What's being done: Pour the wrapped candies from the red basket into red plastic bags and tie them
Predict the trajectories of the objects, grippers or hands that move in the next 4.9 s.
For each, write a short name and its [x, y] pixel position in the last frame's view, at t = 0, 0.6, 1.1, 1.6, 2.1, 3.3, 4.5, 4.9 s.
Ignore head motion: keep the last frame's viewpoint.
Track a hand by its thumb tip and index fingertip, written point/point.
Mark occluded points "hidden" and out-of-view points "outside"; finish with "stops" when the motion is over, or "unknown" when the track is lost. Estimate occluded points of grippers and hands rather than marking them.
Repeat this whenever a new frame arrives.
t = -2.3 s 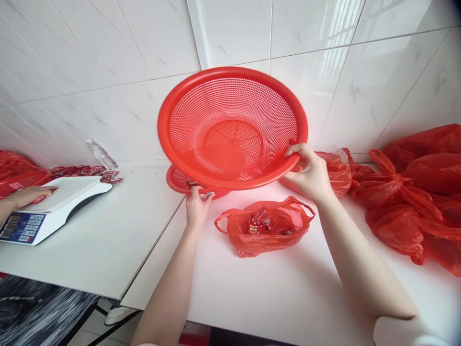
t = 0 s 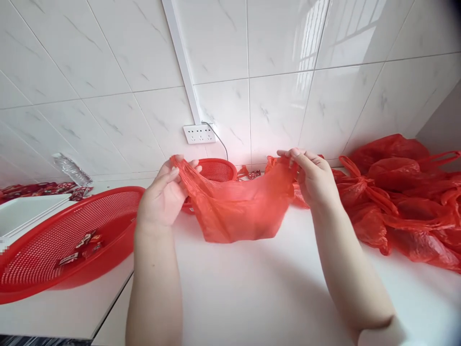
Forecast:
red plastic bag: [239, 205] [234, 222] [225, 223] [232, 218] [238, 217] [245, 212] [335, 174] [397, 164]
left hand: [182, 170]/[186, 160] [237, 188]/[239, 205] [219, 176]/[232, 172] [223, 207]/[230, 215] [225, 191]/[235, 190] [210, 181]/[215, 196] [230, 188]/[227, 192] [232, 192]/[229, 198]
right hand: [292, 154]/[282, 161] [240, 188]/[230, 182] [255, 181]/[256, 177] [247, 184]/[243, 185] [239, 186]/[232, 177] [288, 148]/[278, 159] [341, 162]/[344, 165] [350, 158]/[349, 154]

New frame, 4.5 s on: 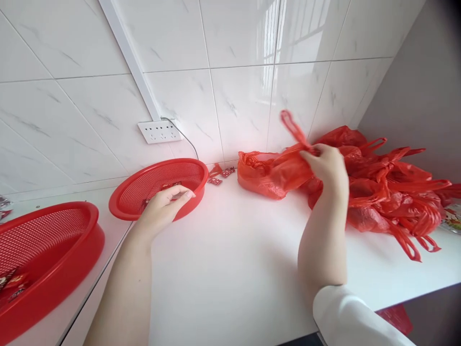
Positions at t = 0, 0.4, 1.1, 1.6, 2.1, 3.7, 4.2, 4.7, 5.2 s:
red plastic bag: [295, 167] [343, 154] [341, 159] stops
red plastic bag: hidden hidden [247, 169] [200, 188] [184, 198] [198, 253] [213, 231] [226, 237] [212, 241]
left hand: [194, 193]/[194, 198] [198, 197]/[196, 204] [212, 207]/[210, 215] [205, 195]/[183, 165] [182, 186]/[176, 177] [205, 246]/[204, 253] unknown
right hand: [302, 155]/[304, 157] [309, 151]/[308, 148] [254, 169]/[250, 171] [229, 173]/[216, 176] unknown

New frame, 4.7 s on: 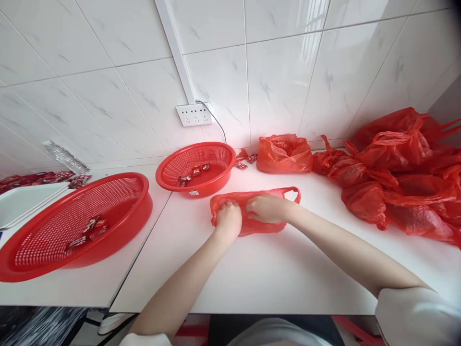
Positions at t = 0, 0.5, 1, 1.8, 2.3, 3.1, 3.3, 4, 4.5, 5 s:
red plastic mesh basket: [196, 169] [196, 169] [196, 169] [184, 164] [191, 149] [198, 142] [188, 144] [216, 144] [191, 147] [226, 141]
red plastic bag: [251, 213] [239, 215] [237, 214] [226, 213] [237, 211] [231, 212] stops
dark red wrapped candy: hidden hidden hidden [187, 155] [219, 175] [229, 169] [222, 170] [221, 172] [221, 174] [245, 177]
left hand: [232, 215]/[234, 213] [229, 216]/[238, 214] [235, 220]/[232, 205] [201, 196]/[202, 189] [206, 196]/[203, 196] [213, 197]/[214, 194] [206, 197]/[207, 194] [220, 200]/[220, 192] [207, 196]/[205, 195] [224, 203]/[225, 193]

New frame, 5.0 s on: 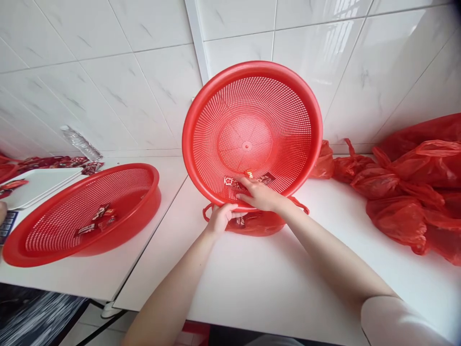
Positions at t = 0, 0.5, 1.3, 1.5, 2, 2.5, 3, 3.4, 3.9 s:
red plastic mesh basket: [252, 136] [235, 139] [221, 138] [236, 137] [237, 139] [227, 146] [210, 140] [208, 139] [206, 129]
dark red wrapped candy: [267, 179] [259, 175] [246, 174] [252, 176] [253, 182] [253, 189] [245, 210] stops
left hand: [237, 203]/[238, 193] [231, 200]/[231, 193] [224, 196]/[223, 194] [231, 198]/[230, 195] [229, 196]/[231, 192] [224, 195]/[224, 195] [218, 192]/[217, 192] [216, 192]/[216, 190] [211, 188]/[218, 188]
right hand: [238, 194]/[232, 178] [244, 189]/[238, 189] [250, 178]/[252, 183] [252, 179]/[250, 173] [246, 207]/[239, 191] [250, 197]/[241, 196] [244, 197]/[245, 197] [242, 193]/[236, 185] [247, 178]/[250, 169]

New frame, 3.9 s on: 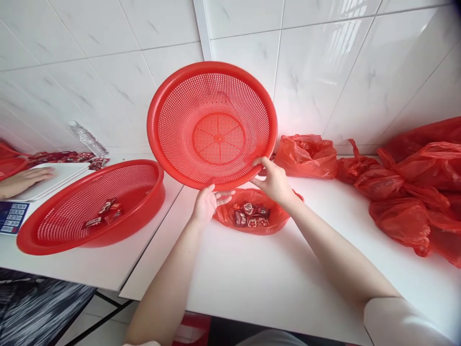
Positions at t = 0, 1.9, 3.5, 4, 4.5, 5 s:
red plastic mesh basket: [94, 206] [207, 162] stops
red plastic mesh basket: [212, 126] hidden [107, 216] stops
left hand: [216, 184]/[222, 185] [209, 191]/[211, 172] [221, 187]/[215, 172] [220, 187]/[215, 172] [222, 192]/[225, 190] [226, 197]/[216, 200]

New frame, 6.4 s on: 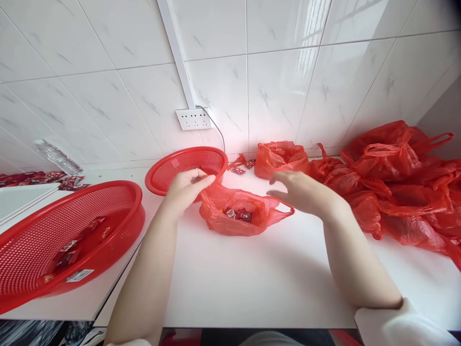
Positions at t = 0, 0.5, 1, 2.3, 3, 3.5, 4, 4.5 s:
red plastic bag: [239, 211] [237, 197] [248, 230] [232, 203] [239, 206] [237, 207] [263, 199] [260, 209]
left hand: [215, 178]/[211, 185] [196, 159]/[202, 146] [248, 195]/[246, 199] [226, 188]/[232, 181] [214, 175]/[224, 171] [223, 180]/[220, 187] [223, 187]/[220, 200] [226, 191]/[216, 202]
right hand: [272, 191]/[273, 192] [278, 188]/[281, 190] [245, 178]/[231, 185] [247, 186]/[244, 184] [236, 194]/[231, 173] [261, 153]/[262, 172] [294, 145]/[306, 162] [265, 197]/[261, 196]

